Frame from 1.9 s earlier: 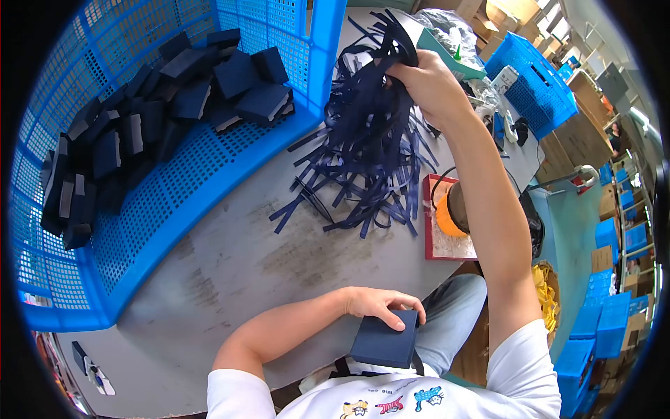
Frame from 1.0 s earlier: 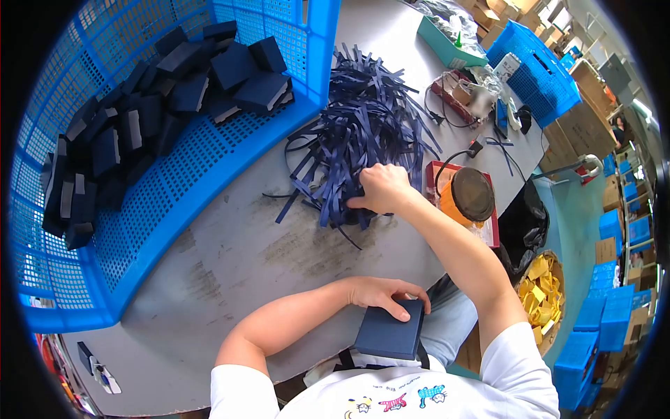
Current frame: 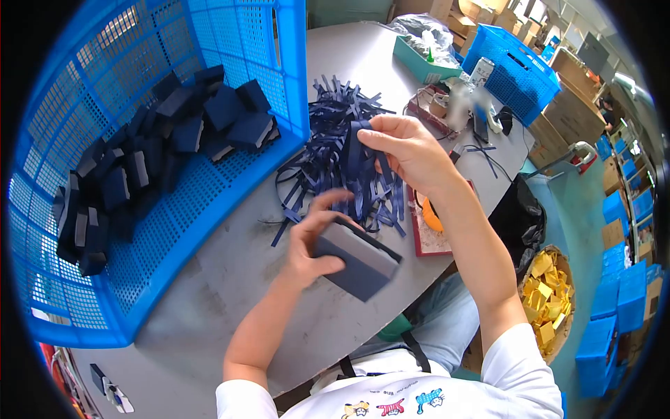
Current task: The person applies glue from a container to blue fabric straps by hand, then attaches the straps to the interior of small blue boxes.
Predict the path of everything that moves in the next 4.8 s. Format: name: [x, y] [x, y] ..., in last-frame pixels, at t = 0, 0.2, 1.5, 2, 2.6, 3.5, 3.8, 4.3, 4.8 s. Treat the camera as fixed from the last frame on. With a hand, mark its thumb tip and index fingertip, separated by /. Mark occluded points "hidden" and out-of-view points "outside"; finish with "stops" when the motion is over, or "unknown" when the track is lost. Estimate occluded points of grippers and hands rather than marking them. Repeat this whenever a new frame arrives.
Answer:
small navy box: [356, 260] [363, 257] [394, 326] [444, 313] [430, 307] [427, 297] stops
navy fabric strap: [355, 152] [347, 151] [453, 270] [456, 278] [478, 230] [480, 241] [478, 275] [466, 299] [456, 296]
left hand: [350, 267]/[355, 223] [359, 262]/[361, 225] [392, 328]/[415, 279] [448, 310]/[462, 269] [431, 306]/[444, 283] [432, 290]/[437, 271] [431, 285]/[437, 261] [429, 300]/[443, 265] [428, 296]/[439, 265]
right hand: [365, 133]/[363, 136] [362, 130]/[362, 132] [455, 284]/[449, 292] [460, 276]/[450, 280] [483, 215]/[483, 227] [486, 230]/[489, 240] [474, 271]/[480, 278] [459, 305]/[460, 308] [451, 298]/[456, 296]

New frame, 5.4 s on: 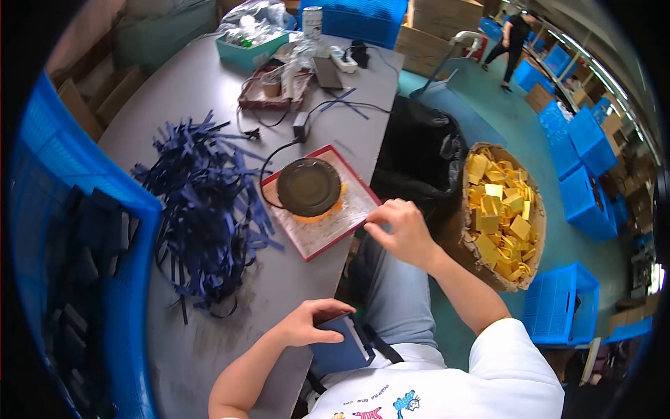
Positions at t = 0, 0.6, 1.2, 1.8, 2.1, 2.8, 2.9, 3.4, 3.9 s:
small navy box: [342, 344] [333, 343] [332, 343] [322, 319] [319, 304] [327, 308] stops
navy fabric strap: hidden hidden hidden hidden [344, 279] [371, 249] [374, 244] [354, 244] [353, 247]
translucent glue stick: hidden hidden [351, 199] [315, 192] stops
left hand: [344, 339]/[354, 311] [338, 338]/[351, 312] [337, 338]/[351, 312] [317, 316]/[321, 284] [308, 300]/[303, 266] [323, 305]/[319, 275] stops
right hand: [374, 227]/[378, 224] [364, 213]/[362, 208] [367, 201]/[370, 196] [374, 257]/[377, 266] [358, 279]/[349, 288] [402, 186]/[395, 188] [373, 194]/[368, 203] [340, 193]/[343, 201] [338, 196]/[344, 203]

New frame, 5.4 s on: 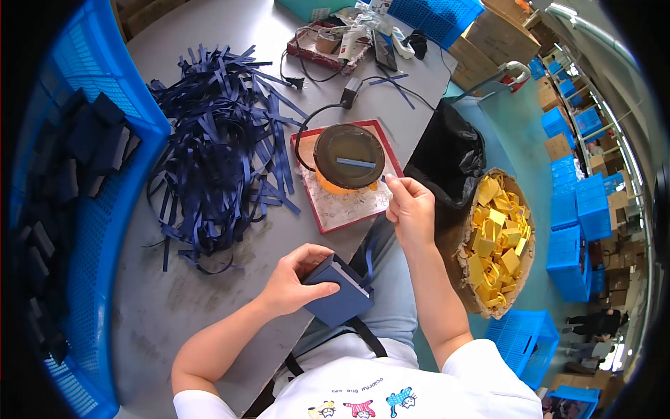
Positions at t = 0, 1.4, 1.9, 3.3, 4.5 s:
small navy box: [337, 291] [345, 317] [341, 315] [324, 356] [339, 323]
navy fabric strap: [373, 249] [382, 277] [374, 277] [313, 364] [327, 348]
left hand: [340, 289]/[334, 258] [343, 318]/[348, 276] [345, 314]/[346, 275] [335, 347]/[351, 332] [329, 325]/[352, 259]
right hand: [394, 175]/[395, 188] [365, 288]/[374, 285] [359, 286]/[367, 281] [280, 226]/[285, 226] [368, 281]/[366, 284]

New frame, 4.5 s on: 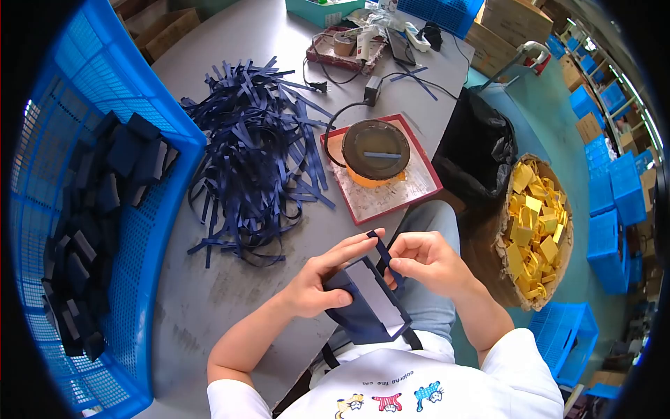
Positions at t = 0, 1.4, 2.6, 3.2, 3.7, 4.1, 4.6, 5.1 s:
small navy box: [366, 302] [366, 268] [362, 293] hidden hidden hidden [401, 276] [391, 289]
navy fabric strap: [354, 327] [364, 283] [364, 311] hidden hidden hidden hidden hidden
navy fabric strap: [385, 257] [404, 210] [415, 278] [436, 271] [452, 266] [465, 246] [478, 222] [457, 235]
left hand: [356, 303]/[379, 242] [364, 264]/[371, 232] [357, 294]/[364, 246] [374, 272]/[371, 237] [386, 281]/[391, 243] unknown
right hand: [395, 262]/[394, 266] [403, 170]/[405, 181] [405, 289]/[412, 283] [464, 257]/[460, 251] [468, 248]/[455, 256] unknown

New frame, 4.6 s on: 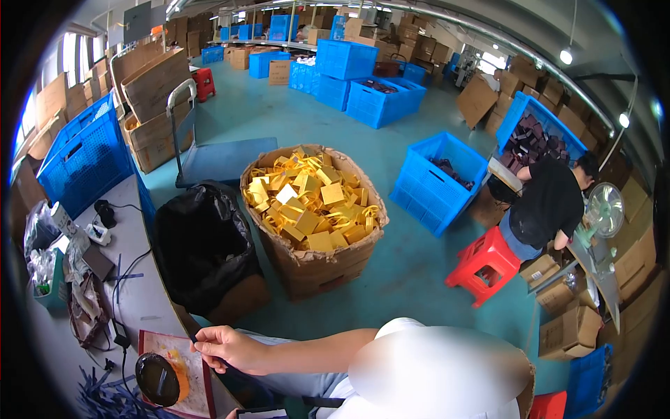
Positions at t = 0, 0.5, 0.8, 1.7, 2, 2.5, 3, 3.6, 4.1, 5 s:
small navy box: [262, 415] outside outside outside outside outside outside outside outside hidden
navy fabric strap: [220, 361] [226, 382] [230, 393] [219, 398] [225, 401] outside outside outside outside hidden
right hand: [197, 343]/[197, 350] [187, 360]/[187, 364] [183, 369]/[186, 371] [176, 378]/[184, 379] [186, 369]/[195, 377] [211, 408]/[224, 408] outside [189, 404]/[192, 400] outside outside

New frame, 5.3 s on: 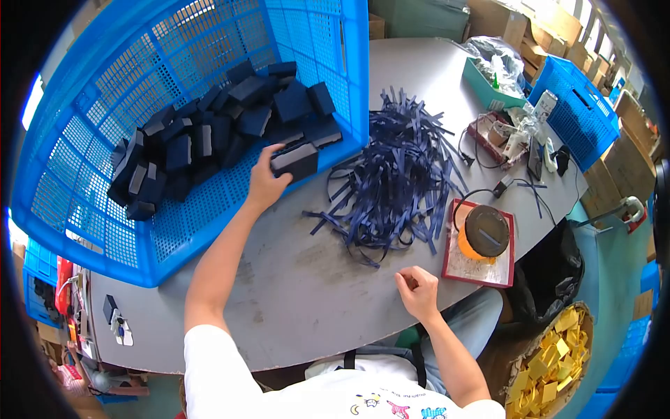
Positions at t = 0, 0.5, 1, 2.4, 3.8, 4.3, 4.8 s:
small navy box: [295, 160] [340, 320] [411, 346] hidden [433, 313] [423, 293] hidden
navy fabric strap: hidden [393, 268] [433, 296] [481, 279] [477, 325] hidden hidden
left hand: [290, 173]/[287, 147] [331, 317]/[353, 289] [404, 353]/[437, 319] unknown
right hand: [402, 275]/[404, 274] [399, 271]/[401, 273] [458, 299]/[439, 299] [500, 253]/[499, 260] [465, 327]/[471, 329] [462, 332]/[466, 328] unknown

